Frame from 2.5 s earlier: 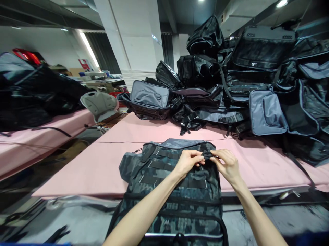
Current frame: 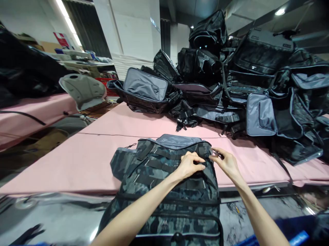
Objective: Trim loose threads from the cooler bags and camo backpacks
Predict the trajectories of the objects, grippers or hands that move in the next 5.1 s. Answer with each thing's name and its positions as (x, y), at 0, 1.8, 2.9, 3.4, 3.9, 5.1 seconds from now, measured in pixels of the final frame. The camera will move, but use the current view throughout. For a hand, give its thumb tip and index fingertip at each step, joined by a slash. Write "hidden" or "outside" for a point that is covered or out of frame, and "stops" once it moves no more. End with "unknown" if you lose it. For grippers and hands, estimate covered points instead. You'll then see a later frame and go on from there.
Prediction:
camo backpack: (169, 188) (172, 188) (164, 186) (156, 181) (160, 177) (159, 178)
black thread snips: (217, 154) (210, 154) (149, 156) (155, 138) (159, 138) (160, 138)
left hand: (205, 167)/(206, 164) (205, 165)/(205, 163) (135, 160)/(139, 155) (134, 152)/(139, 148) (145, 145)/(146, 147) (144, 147)/(145, 147)
right hand: (209, 157)/(209, 152) (205, 152)/(207, 156) (146, 158)/(144, 156) (144, 141)/(150, 145) (150, 141)/(156, 138) (154, 139)/(155, 140)

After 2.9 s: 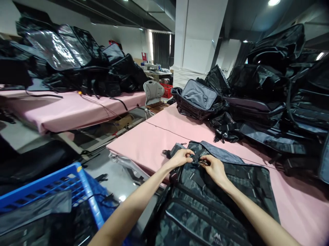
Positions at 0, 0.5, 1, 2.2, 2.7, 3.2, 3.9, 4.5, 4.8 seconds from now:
camo backpack: (216, 198) (212, 190) (216, 187) (216, 188) (215, 190) (215, 191) (219, 187) (218, 160) (229, 165)
black thread snips: (204, 162) (214, 147) (216, 149) (219, 149) (215, 145) (212, 147) (213, 136) (270, 221) (279, 224)
left hand: (192, 161)/(194, 157) (194, 154)/(196, 151) (205, 151)/(204, 152) (204, 152)/(204, 152) (203, 150)/(205, 149) (190, 161)/(193, 154) (172, 176)/(173, 166) (202, 162)/(211, 150) (260, 182)/(262, 182)
right hand: (202, 162)/(200, 160) (205, 148)/(206, 152) (210, 149)/(212, 147) (214, 148)/(213, 149) (213, 145)/(211, 150) (203, 151)/(208, 155) (206, 141)/(212, 140) (255, 206)/(257, 211) (268, 218)/(258, 213)

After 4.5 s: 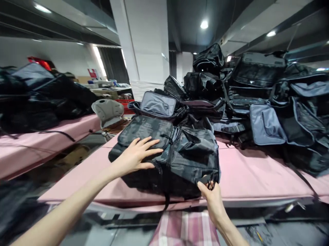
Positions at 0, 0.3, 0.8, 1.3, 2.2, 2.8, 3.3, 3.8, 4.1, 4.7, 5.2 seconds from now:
camo backpack: (167, 156) (174, 156) (176, 155) (177, 155) (175, 157) (173, 156) (174, 157) (174, 158) (174, 158) (177, 160) (177, 159)
black thread snips: (211, 184) (215, 184) (226, 159) (216, 153) (223, 159) (208, 159) (207, 158) (204, 158) (205, 158) (220, 170) (235, 159)
left hand: (154, 162)/(161, 149) (198, 159)/(201, 158) (204, 151)/(204, 151) (204, 150)/(204, 152) (197, 160)/(195, 163) (198, 160)/(196, 164) (198, 161)/(196, 164) (198, 163)/(197, 165) (198, 162)/(197, 165) (200, 130)/(203, 128) (204, 138)/(202, 137)
right hand: (199, 179)/(204, 182) (207, 183)/(204, 184) (224, 159)/(224, 155) (219, 153)/(218, 153) (217, 157)/(218, 159) (208, 157)/(209, 158) (209, 156)/(210, 158) (205, 158)/(207, 160) (211, 153)/(210, 156) (212, 166)/(211, 170) (224, 157)/(225, 158)

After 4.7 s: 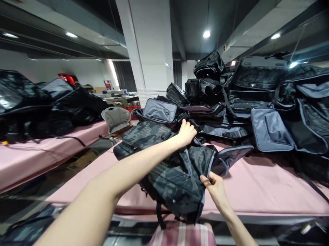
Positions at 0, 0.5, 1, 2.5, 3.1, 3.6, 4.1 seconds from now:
camo backpack: (167, 167) (168, 166) (167, 168) (169, 171) (169, 169) (197, 158) (184, 166)
black thread snips: (211, 180) (227, 168) (217, 156) (216, 159) (228, 177) (207, 98) (176, 174)
left hand: (193, 137)/(197, 134) (198, 144)/(197, 143) (192, 162)/(200, 160) (192, 165)/(200, 164) (198, 154)/(201, 155) unknown
right hand: (202, 175)/(202, 180) (215, 165)/(218, 166) (218, 157)/(218, 155) (216, 159)/(215, 159) (221, 173)/(224, 166) (197, 99)/(198, 104) (165, 182)/(162, 175)

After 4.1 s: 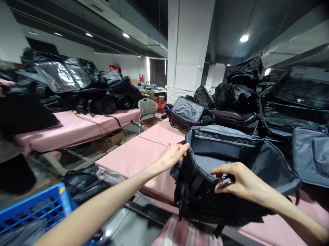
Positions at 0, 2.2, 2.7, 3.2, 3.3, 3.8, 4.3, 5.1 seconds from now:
camo backpack: (231, 174) (193, 192) (191, 192) (197, 188) (199, 189) (191, 197) (204, 197) (205, 198)
black thread snips: (226, 180) outside (285, 165) (273, 165) (275, 166) (281, 171) (237, 153) (227, 150)
right hand: (216, 185)/(210, 176) (328, 242)/(327, 236) (281, 171)/(280, 166) (262, 167)/(268, 172) (264, 169)/(270, 176) (267, 168)/(267, 174) (230, 155)/(232, 158) (231, 151)/(231, 148)

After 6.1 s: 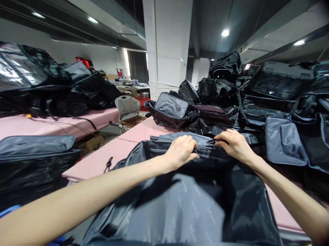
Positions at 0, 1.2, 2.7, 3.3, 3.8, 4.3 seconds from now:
camo backpack: (185, 195) (189, 197) (194, 192) (191, 183) (185, 190) (194, 193)
black thread snips: (213, 141) (230, 141) (231, 146) (207, 138) hidden hidden
left hand: (198, 154)/(195, 148) (215, 160)/(210, 166) (147, 140)/(152, 133) (154, 132)/(155, 134) (179, 160)/(184, 160) (202, 159)/(199, 161)
right hand: (214, 142)/(214, 141) (222, 146)/(226, 148) (221, 148)/(224, 148) (199, 143)/(202, 146) (213, 167)/(203, 169) (215, 169)/(211, 175)

